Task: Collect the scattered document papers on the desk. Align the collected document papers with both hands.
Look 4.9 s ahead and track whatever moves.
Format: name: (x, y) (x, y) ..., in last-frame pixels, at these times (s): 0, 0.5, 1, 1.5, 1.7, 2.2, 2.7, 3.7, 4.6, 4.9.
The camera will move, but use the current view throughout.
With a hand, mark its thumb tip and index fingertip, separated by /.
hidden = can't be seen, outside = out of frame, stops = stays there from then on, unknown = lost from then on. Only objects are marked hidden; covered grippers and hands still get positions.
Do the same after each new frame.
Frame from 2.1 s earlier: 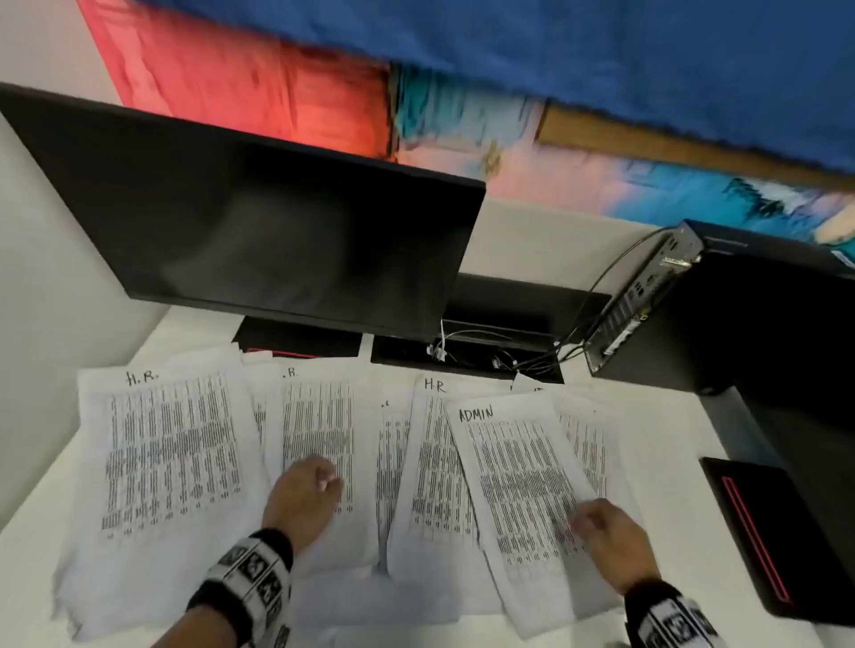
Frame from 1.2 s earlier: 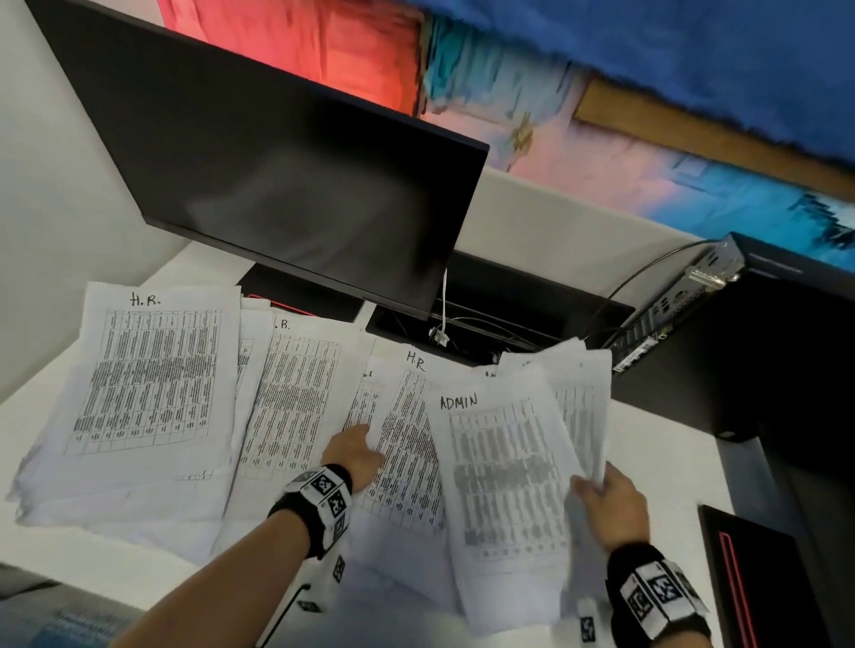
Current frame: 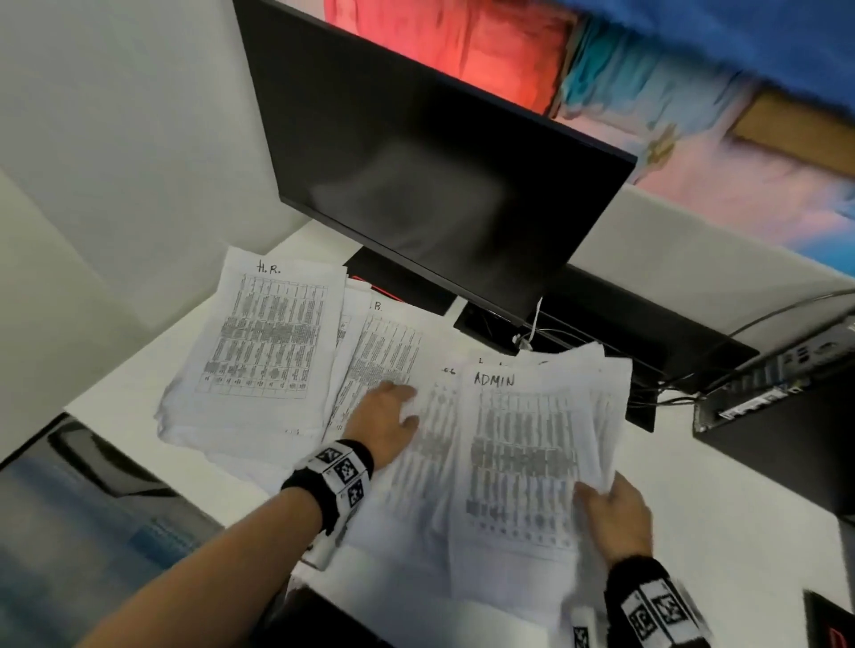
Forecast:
printed papers marked ADMIN: (524, 478) (443, 320) (292, 359) (324, 409) (314, 402) (297, 450) hidden hidden hidden hidden
printed papers marked H.R.: (261, 350) (259, 336) (311, 366) (323, 339) (308, 318) (371, 207) (392, 415) hidden hidden hidden
printed papers marked IT LOGS: (427, 454) (427, 454) (427, 454) (427, 454) (427, 454) (471, 454) (490, 397) (427, 438) (515, 426) (512, 350)
left hand: (416, 415)/(413, 391) (318, 346)/(319, 335) (281, 364)/(244, 332) (286, 330)/(282, 313) (268, 290)/(261, 284) (292, 203)/(283, 187) (343, 390)/(342, 359) (438, 431)/(435, 390) (488, 320)/(484, 302) (452, 266)/(453, 243)
right hand: (582, 489)/(584, 483) (702, 426)/(691, 420) (452, 436)/(462, 437) (442, 479)/(460, 477) (449, 469)/(458, 476) (513, 496)/(588, 508) (607, 435)/(618, 451) (516, 479)/(568, 490) (580, 415)/(603, 385) (573, 442)/(621, 442)

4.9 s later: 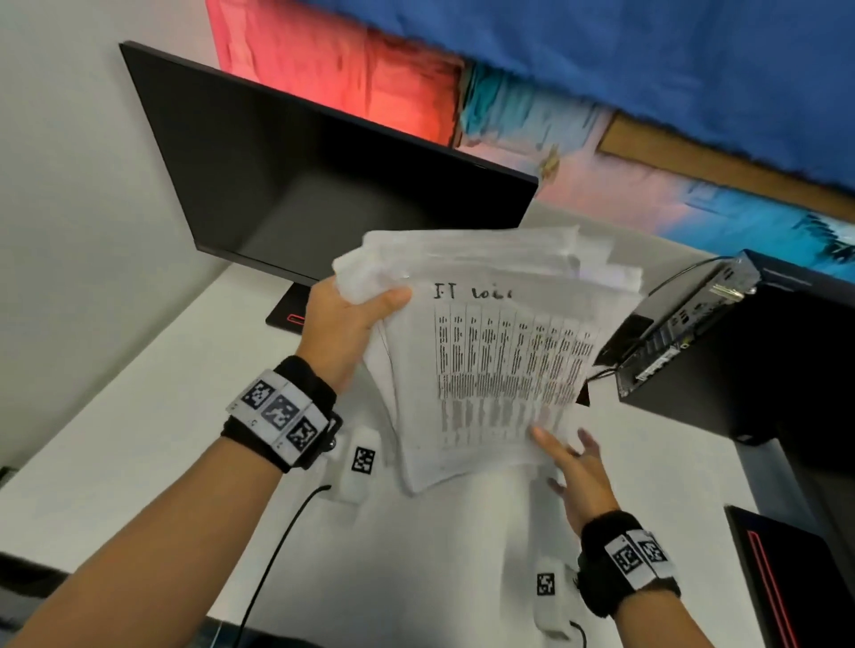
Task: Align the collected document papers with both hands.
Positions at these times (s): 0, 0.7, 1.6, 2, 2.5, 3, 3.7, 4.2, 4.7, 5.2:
printed papers marked IT LOGS: (492, 361) (476, 351) (458, 366) (461, 362) (460, 360) (470, 368) (462, 370) (465, 362) (474, 358) (465, 379)
left hand: (403, 293)/(400, 272) (384, 327)/(375, 308) (380, 278)/(373, 306) (398, 267)/(363, 296) (377, 287)/(376, 308) (396, 333)/(391, 317) (368, 281)/(373, 307) (370, 281)/(366, 291) (416, 338)/(391, 316) (399, 355)/(384, 331)
right hand: (534, 430)/(570, 420) (553, 384)/(555, 370) (531, 388)/(550, 372) (565, 351)/(550, 363) (577, 355)/(560, 357) (557, 414)/(550, 401) (551, 373)/(562, 364) (594, 350)/(566, 356) (614, 375)/(572, 370) (551, 420)/(551, 398)

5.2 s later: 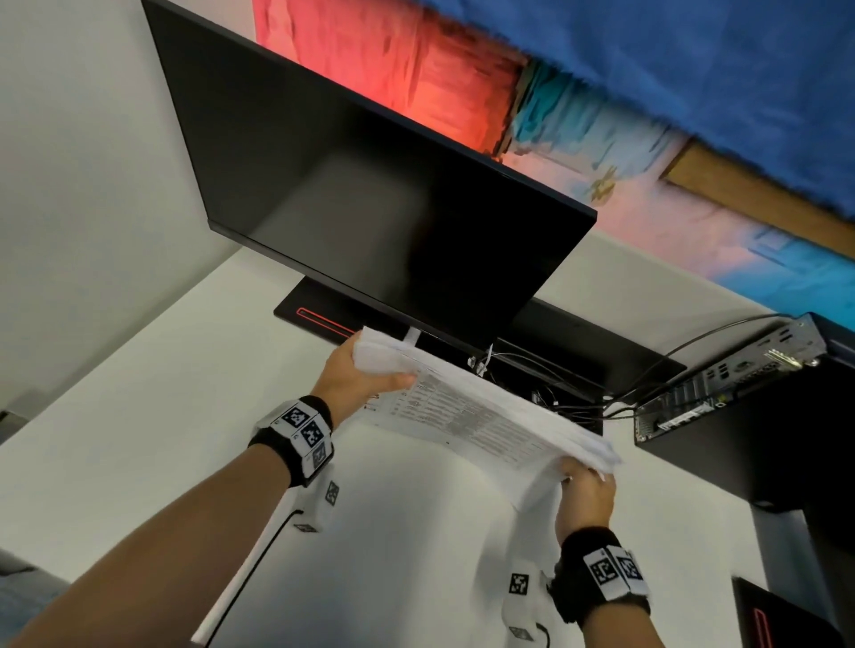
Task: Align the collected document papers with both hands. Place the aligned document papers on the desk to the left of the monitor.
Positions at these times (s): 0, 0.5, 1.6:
printed papers marked IT LOGS: (478, 417) (482, 412) (379, 383)
left hand: (410, 378)/(397, 348) (402, 361)/(404, 357) (324, 357)/(326, 356)
right hand: (564, 469)/(567, 443) (556, 469)/(564, 447) (423, 399)/(409, 381)

